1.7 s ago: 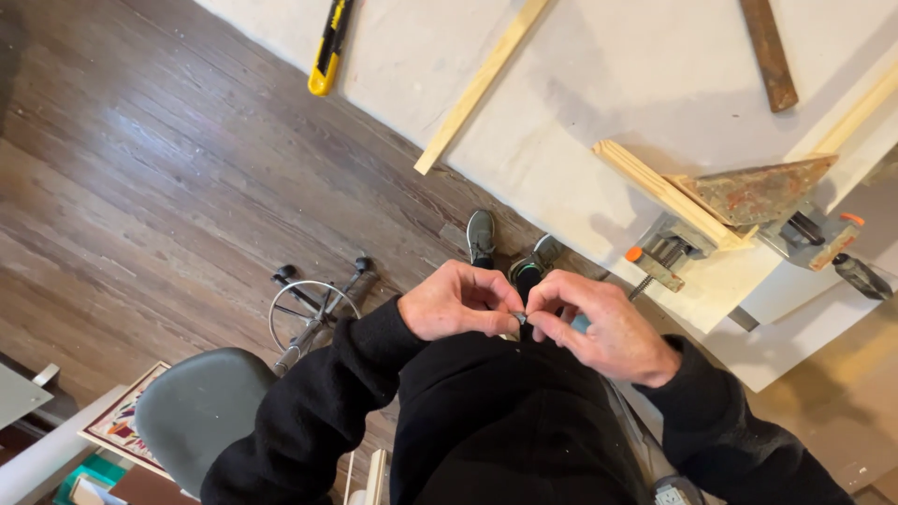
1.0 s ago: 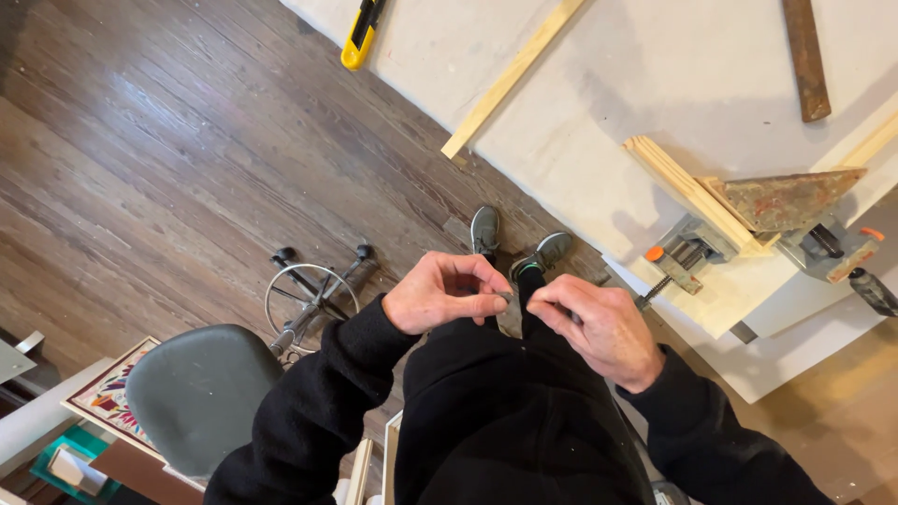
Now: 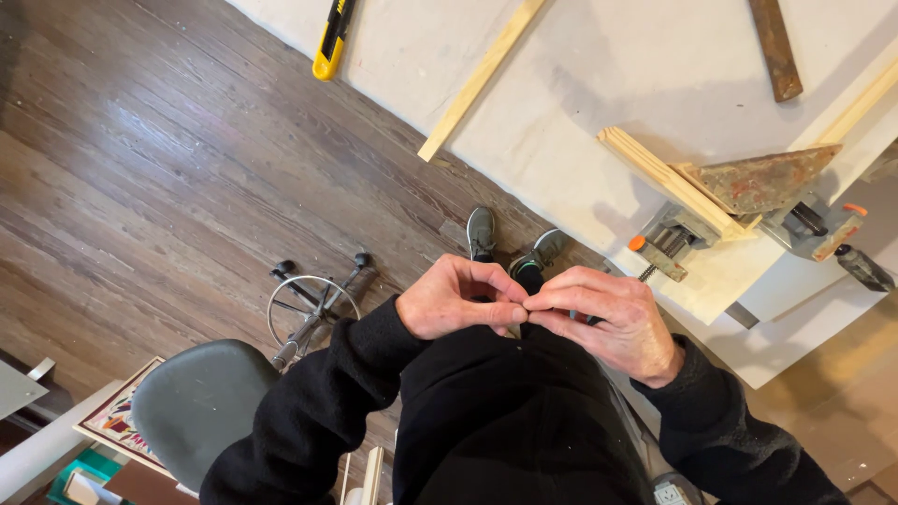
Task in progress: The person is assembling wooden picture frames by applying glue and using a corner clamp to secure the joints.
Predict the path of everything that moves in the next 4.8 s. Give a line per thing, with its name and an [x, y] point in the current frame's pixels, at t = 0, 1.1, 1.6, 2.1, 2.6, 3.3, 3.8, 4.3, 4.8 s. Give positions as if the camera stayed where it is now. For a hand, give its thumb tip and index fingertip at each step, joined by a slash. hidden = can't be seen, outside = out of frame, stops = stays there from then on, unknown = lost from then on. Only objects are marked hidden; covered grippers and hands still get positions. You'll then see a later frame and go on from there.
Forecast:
wooden-handled hammer: [772, 39] [772, 39] [772, 39] [772, 39] hidden hidden hidden hidden [728, 332]
small gray strip of V-nails: [516, 306] [551, 339] [556, 234] [559, 167] [572, 155] stops
tiny metal V-nail: hidden [558, 340] [655, 299] [731, 320] [832, 250] [807, 245] hidden hidden hidden
left hand: [515, 314]/[523, 307] [548, 340]/[553, 334] [570, 288]/[575, 281] [571, 182]/[583, 164] [773, 251]/[791, 243] [795, 253]/[807, 244] [794, 248]/[800, 243] [788, 249]/[795, 247] [781, 255]/[792, 251]
right hand: [538, 319]/[532, 301] [566, 348]/[572, 328] [649, 314]/[648, 309] [749, 326]/[742, 318] [834, 266]/[842, 255] [814, 256]/[815, 245] unknown

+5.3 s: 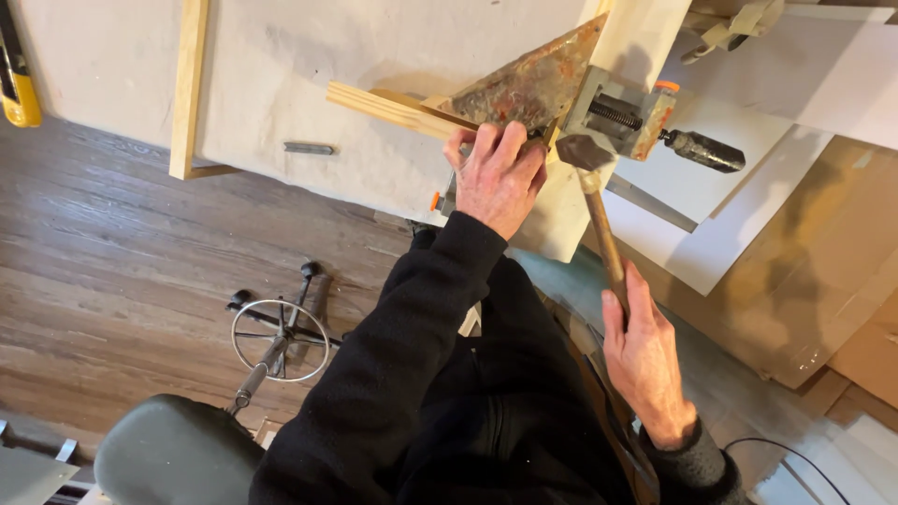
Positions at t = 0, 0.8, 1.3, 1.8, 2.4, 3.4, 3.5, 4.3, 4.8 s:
wooden-handled hammer: [602, 231] [618, 235] [648, 222] [618, 224] [613, 216] [613, 223] [618, 223] [613, 213] outside
left hand: [540, 164]/[538, 157] [538, 162]/[536, 155] [525, 167]/[556, 60] [506, 159]/[537, 57] [503, 164]/[532, 62] [503, 155]/[529, 58] [501, 154]/[531, 58] [502, 163]/[527, 60] [497, 169]/[511, 129]
right hand: [609, 294]/[628, 259] [621, 304]/[641, 268] [638, 318]/[635, 295] [615, 308]/[618, 298] [597, 290]/[605, 278] [596, 292]/[604, 279] [593, 286]/[599, 276] [605, 286]/[609, 270] outside

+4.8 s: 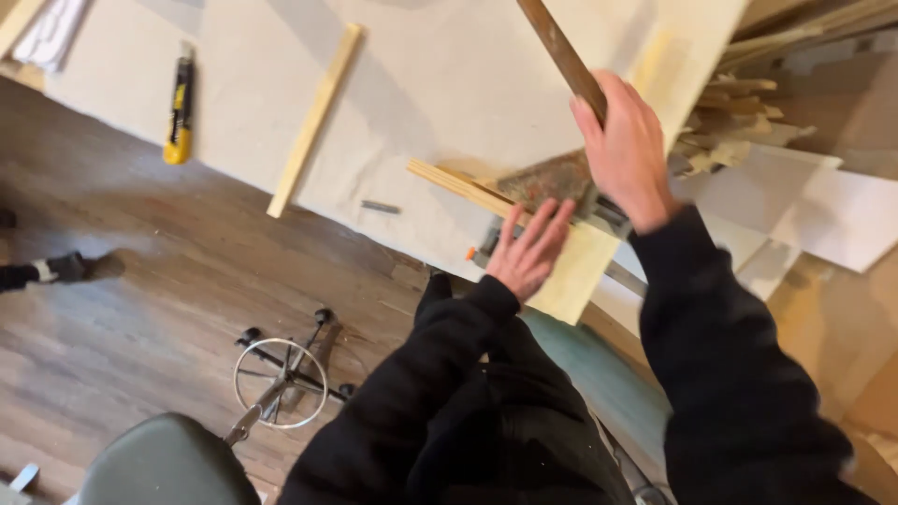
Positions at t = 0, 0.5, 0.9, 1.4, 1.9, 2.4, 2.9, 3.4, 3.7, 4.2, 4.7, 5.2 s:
wooden-handled hammer: [554, 42] [573, 92] stops
mottled triangular stone slab: [550, 181] [550, 181] [550, 181] [550, 181] [550, 181] [550, 181] [550, 181] [550, 181] [550, 181] [550, 181] [594, 190] [489, 136]
gray corner clamp with black screw handles: [578, 213] [578, 213] [583, 232] [578, 238] [581, 237] [578, 240] [576, 240] [578, 240] [578, 239] [588, 214] stops
left hand: [546, 250]/[563, 221] [553, 259]/[560, 230] [518, 332]/[495, 319] [501, 316]/[491, 326] [516, 342]/[494, 328] [478, 334]/[506, 349] [501, 350]/[488, 338] [480, 342]/[489, 344] [477, 331]/[494, 337] [566, 240]/[539, 187] [581, 229]/[577, 160] [467, 159]/[484, 100]
right hand: [582, 97]/[594, 74] [524, 70]/[533, 35] [688, 278]/[699, 266] [677, 257]/[690, 258] [735, 234]/[705, 276] [727, 261]/[724, 255] [711, 262]/[692, 265] [737, 258]/[721, 254] [716, 265]/[743, 252] [737, 273]/[768, 261] [735, 272]/[763, 258] [667, 150]/[680, 141]

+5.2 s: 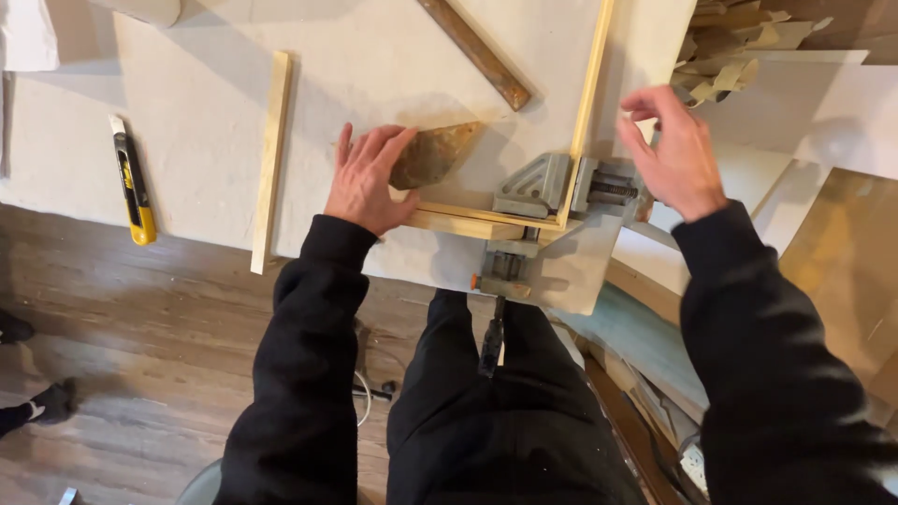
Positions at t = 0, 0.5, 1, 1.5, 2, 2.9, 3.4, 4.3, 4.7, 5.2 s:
yellow and black utility knife: [132, 182] [132, 182] [132, 182] [132, 182] [132, 182] [132, 182] [132, 182] [141, 179] [382, 289] [640, 304]
L-shaped wooden frame half: [456, 223] [462, 212] [447, 271] outside outside outside [153, 212] [271, 138] stops
left hand: [412, 193]/[408, 129] [505, 237]/[489, 201] [464, 290]/[468, 254] outside outside outside [166, 319]/[136, 317] [146, 214]/[104, 201] [368, 319]/[365, 298] [579, 289]/[582, 242]
right hand: [621, 122]/[634, 106] [596, 103]/[613, 95] [632, 152]/[619, 187] [605, 480]/[603, 412] outside outside [407, 312]/[407, 327] [427, 332]/[410, 350] [437, 331]/[412, 288] [625, 265]/[639, 244]

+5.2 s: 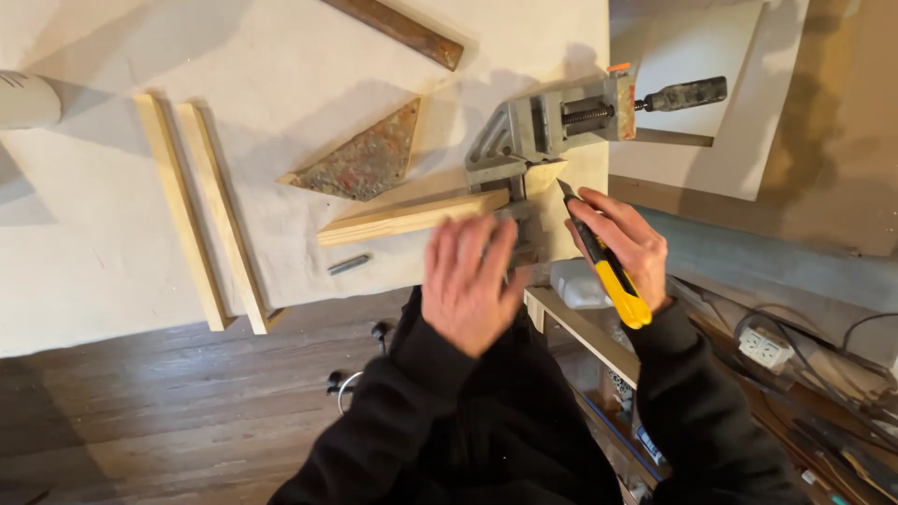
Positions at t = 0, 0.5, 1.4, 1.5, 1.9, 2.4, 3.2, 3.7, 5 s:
yellow and black utility knife: [603, 260] [591, 244] [573, 265] [600, 232] [583, 263] [614, 255] [526, 298] [161, 373] [108, 351]
L-shaped wooden frame half: [182, 210] [182, 210] [182, 210] [182, 210] [182, 210] [182, 210] [182, 210] [182, 210] [151, 375]
left hand: [530, 270]/[511, 223] [487, 229]/[487, 192] [483, 229]/[485, 193] [485, 233]/[487, 198] [485, 232]/[486, 197] [487, 233]/[486, 196] [390, 376]/[399, 375] [234, 480]/[260, 477] [141, 399]/[102, 379]
right hand: [572, 225]/[574, 200] [562, 208]/[561, 181] [543, 239]/[535, 213] [565, 201]/[568, 174] [550, 237]/[544, 218] [563, 242]/[562, 216] [466, 345]/[453, 328] [125, 430]/[91, 405] outside

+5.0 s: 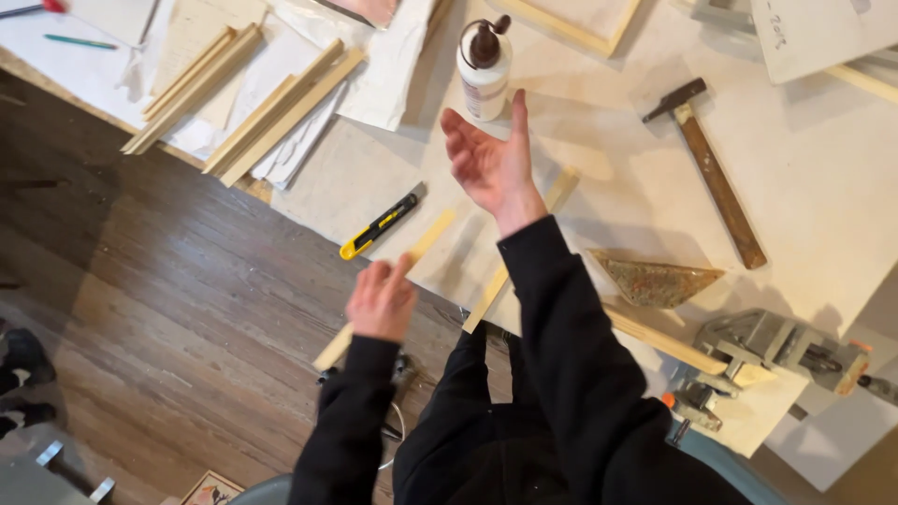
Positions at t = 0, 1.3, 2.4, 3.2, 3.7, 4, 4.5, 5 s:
L-shaped wooden frame half: [400, 269] [332, 326] [361, 385] [370, 390] stops
white glue bottle with brown nozzle: [483, 73] [657, 285] [754, 280] [777, 256] [764, 267] [759, 268] [759, 272] [774, 266]
left hand: [400, 285]/[405, 254] [383, 334]/[365, 306] [420, 402]/[400, 346] [424, 412]/[406, 355] stops
right hand: [521, 88]/[445, 114] [629, 306]/[653, 268] [774, 324]/[718, 263] [854, 316]/[732, 255] [786, 321]/[715, 263] [764, 330]/[717, 252] [753, 343]/[731, 256] [828, 336]/[776, 231]

